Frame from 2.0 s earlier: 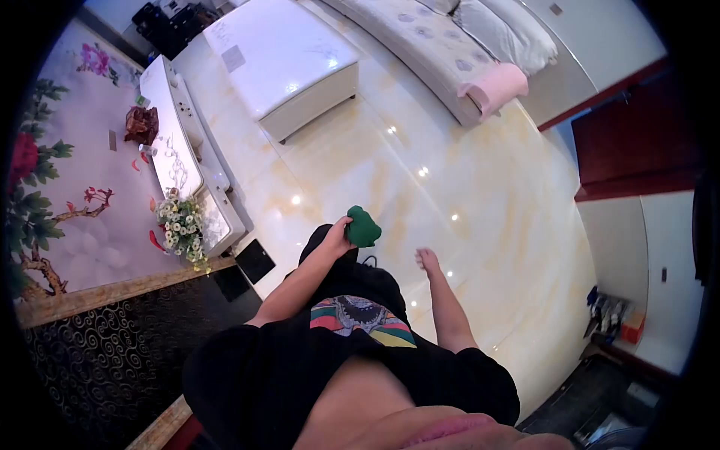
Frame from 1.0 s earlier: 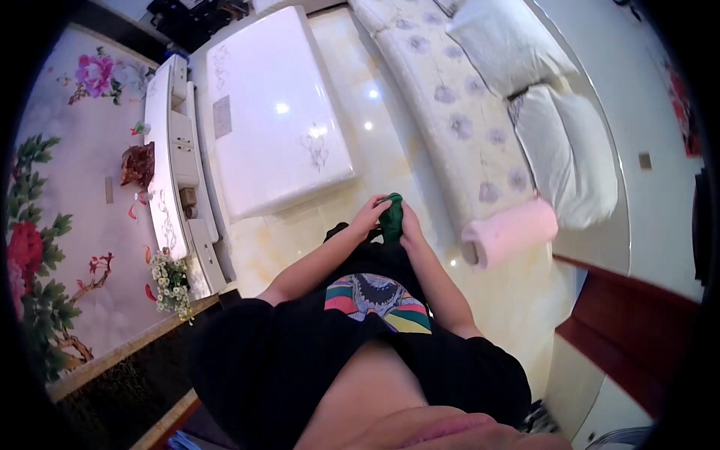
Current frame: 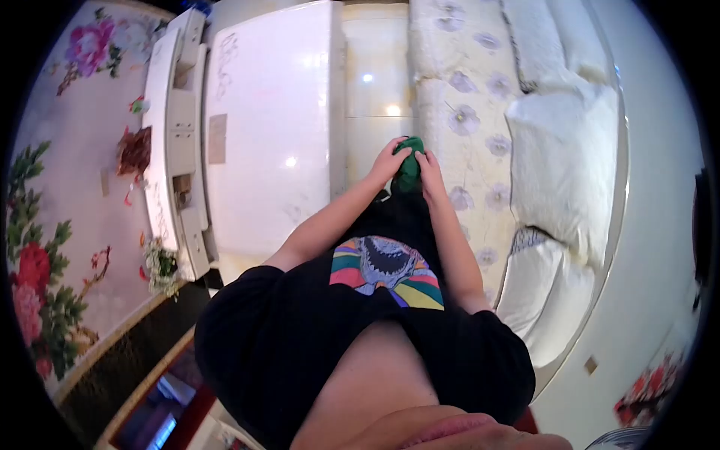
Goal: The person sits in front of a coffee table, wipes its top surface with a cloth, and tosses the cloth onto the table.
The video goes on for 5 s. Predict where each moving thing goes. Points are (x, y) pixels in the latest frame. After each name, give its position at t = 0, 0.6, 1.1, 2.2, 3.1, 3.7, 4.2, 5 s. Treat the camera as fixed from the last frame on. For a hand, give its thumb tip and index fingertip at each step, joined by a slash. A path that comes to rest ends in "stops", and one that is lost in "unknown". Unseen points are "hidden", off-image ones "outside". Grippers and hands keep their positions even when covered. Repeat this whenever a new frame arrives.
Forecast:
green cloth: (408, 164) (332, 44) (303, 17) (405, 73) (329, 47) (290, 78) (311, 69) (310, 71)
left hand: (408, 149)/(408, 140) (315, 34)/(315, 37) (287, 11)/(285, 19) (404, 75)/(399, 77) (331, 56)/(325, 56) (278, 75)/(279, 78) (303, 70)/(303, 73) (292, 75)/(293, 77)
right hand: (418, 152)/(415, 147) (330, 39)/(332, 37) (303, 11)/(297, 17) (406, 71)/(394, 71) (332, 40)/(323, 40) (280, 73)/(279, 72) (305, 66)/(302, 67) (291, 71)/(293, 70)

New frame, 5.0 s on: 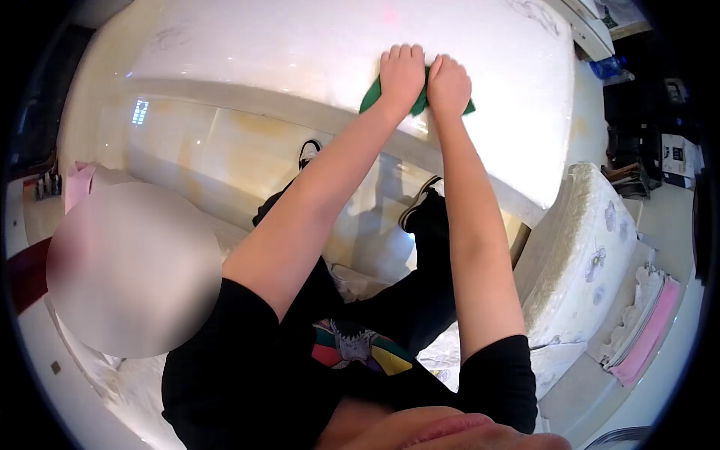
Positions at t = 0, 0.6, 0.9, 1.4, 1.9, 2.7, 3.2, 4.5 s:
green cloth: (419, 97) (420, 74) (419, 122) (426, 107) (441, 51) (461, 166) (497, 105) (460, 139)
left hand: (422, 57)/(416, 57) (434, 39)/(423, 41) (419, 117)/(420, 103) (440, 71)/(431, 74) (449, 21)/(440, 25) (492, 152)/(487, 149) (513, 75)/(506, 73) (463, 158)/(473, 131)
right hand: (435, 59)/(438, 67) (438, 41)/(443, 48) (434, 108)/(440, 110) (444, 67)/(447, 79) (459, 19)/(459, 32) (503, 147)/(500, 155) (522, 71)/(520, 83) (488, 129)/(488, 138)

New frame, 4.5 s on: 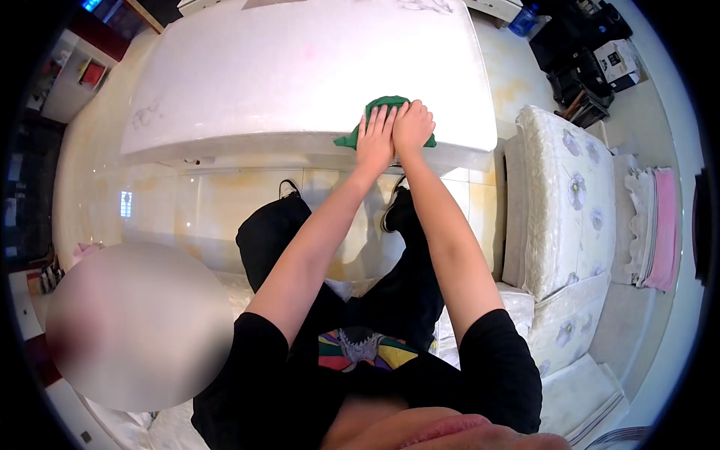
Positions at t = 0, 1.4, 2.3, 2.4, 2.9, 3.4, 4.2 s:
green cloth: (387, 121) (393, 105) (390, 90) (388, 82) (383, 78) (376, 106) (377, 55)
left hand: (395, 135)/(393, 110) (400, 118)/(398, 94) (393, 66)/(382, 65) (390, 56)/(380, 55) (386, 60)/(381, 56) (374, 123)/(370, 104) (376, 48)/(370, 33)
right hand: (405, 105)/(410, 112) (407, 90)/(411, 97) (393, 66)/(397, 70) (391, 56)/(395, 60) (389, 60)/(394, 56) (379, 112)/(388, 102) (368, 38)/(375, 26)

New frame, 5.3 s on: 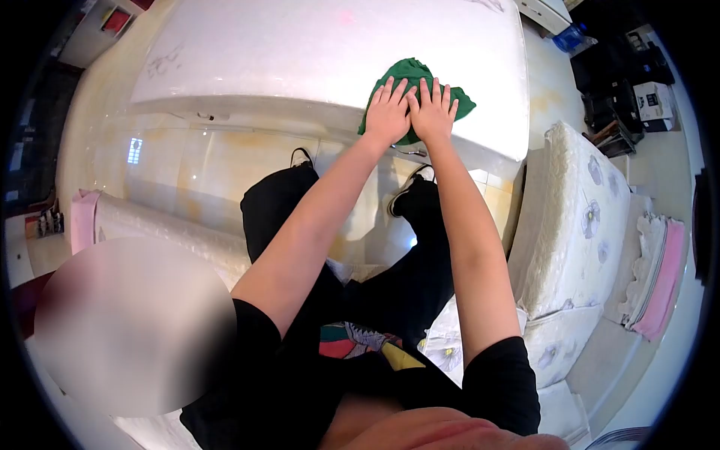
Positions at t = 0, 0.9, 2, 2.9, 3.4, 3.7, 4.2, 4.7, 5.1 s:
green cloth: (413, 99) (419, 44) (406, 61) (399, 60) (384, 93) (384, 80) (379, 23) (367, 27) (342, 74)
left hand: (414, 108)/(414, 85) (424, 33)/(415, 17) (420, 59)/(411, 31) (408, 70)/(401, 44) (387, 110)/(382, 83) (388, 78)/(383, 53) (385, 22)/(381, 1) (373, 32)/(368, 12) (345, 99)/(338, 72)
right hand: (409, 96)/(424, 80) (417, 23)/(427, 15) (408, 40)/(418, 31) (398, 53)/(408, 42) (375, 97)/(392, 77) (375, 64)/(389, 49) (374, 10)/(389, 1) (363, 21)/(375, 11) (334, 87)/(346, 67)

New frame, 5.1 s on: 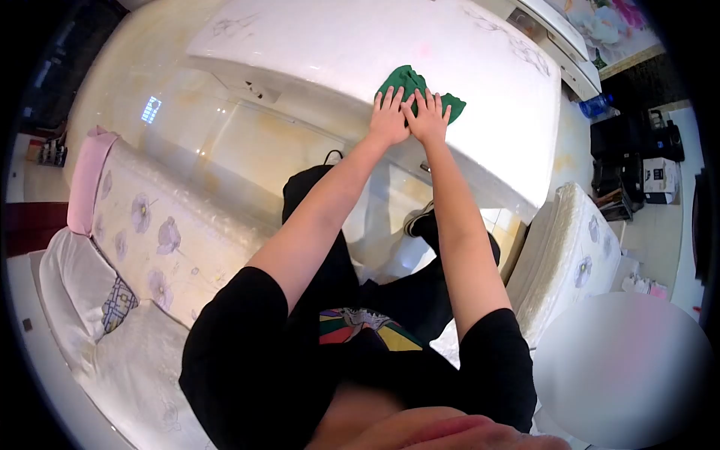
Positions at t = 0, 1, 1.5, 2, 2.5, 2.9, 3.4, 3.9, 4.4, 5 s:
green cloth: (416, 96) (387, 232) (379, 246) (382, 248) (382, 195) (398, 147) (382, 162) (352, 156) (311, 126) (414, 102)
translucent plastic table cover: (394, 51) (393, 52) (402, 21) (393, 42) (398, 58) (390, 50) (328, 61) (308, 67) (313, 46) (394, 49)
left hand: (412, 119)/(413, 93) (389, 220)/(392, 227) (384, 226)/(386, 236) (390, 233)/(389, 241) (412, 201)/(399, 189) (463, 143)/(440, 140) (356, 128)/(367, 132) (314, 129)/(330, 125) (288, 98)/(292, 95) (442, 139)/(471, 136)
right hand: (407, 105)/(419, 91) (531, 171)/(521, 168) (605, 44)/(593, 43) (576, 107)/(563, 108) (513, 194)/(505, 198) (503, 110)/(504, 117) (348, 184)/(349, 184) (439, 238)/(429, 243) (400, 250)/(395, 253) (447, 248)/(442, 243)

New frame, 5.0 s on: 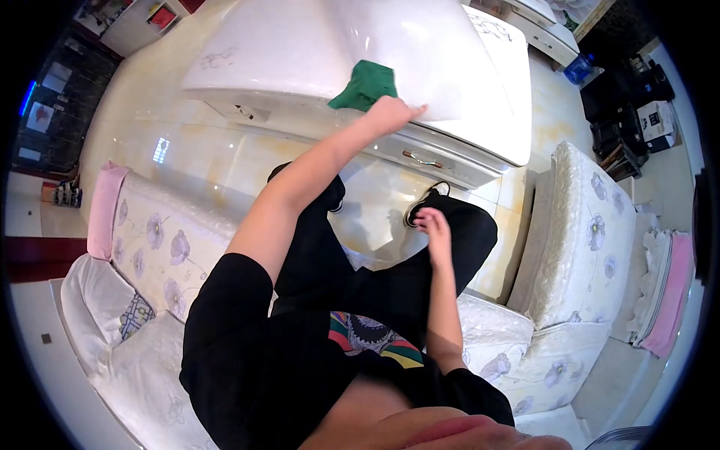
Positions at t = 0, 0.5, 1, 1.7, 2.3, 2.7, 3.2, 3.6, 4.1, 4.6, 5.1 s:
green cloth: (367, 87) (408, 124) (365, 189) (380, 192) (384, 62) (392, 62) (403, 43) (401, 78) (404, 69) (406, 38) (397, 86)
translucent plastic table cover: (354, 51) (365, 62) (365, 60) (358, 60) stops
left hand: (400, 114)/(427, 105) (434, 183)/(441, 168) (396, 203)/(394, 198) (373, 187)/(373, 191) (374, 76)/(374, 65) (379, 68)/(380, 55) (389, 53)/(388, 40) (385, 97)/(385, 79) (389, 74)/(388, 56) (391, 38)/(386, 27) (389, 104)/(384, 79)
right hand: (427, 216)/(421, 212) (500, 168)/(496, 164) (529, 154)/(521, 150) (395, 194)/(383, 189) (396, 58)/(408, 46) (383, 57)/(384, 53) (391, 42)/(396, 46) (388, 80)/(397, 82) (390, 65)/(396, 58) (393, 35)/(398, 29) (389, 94)/(403, 80)

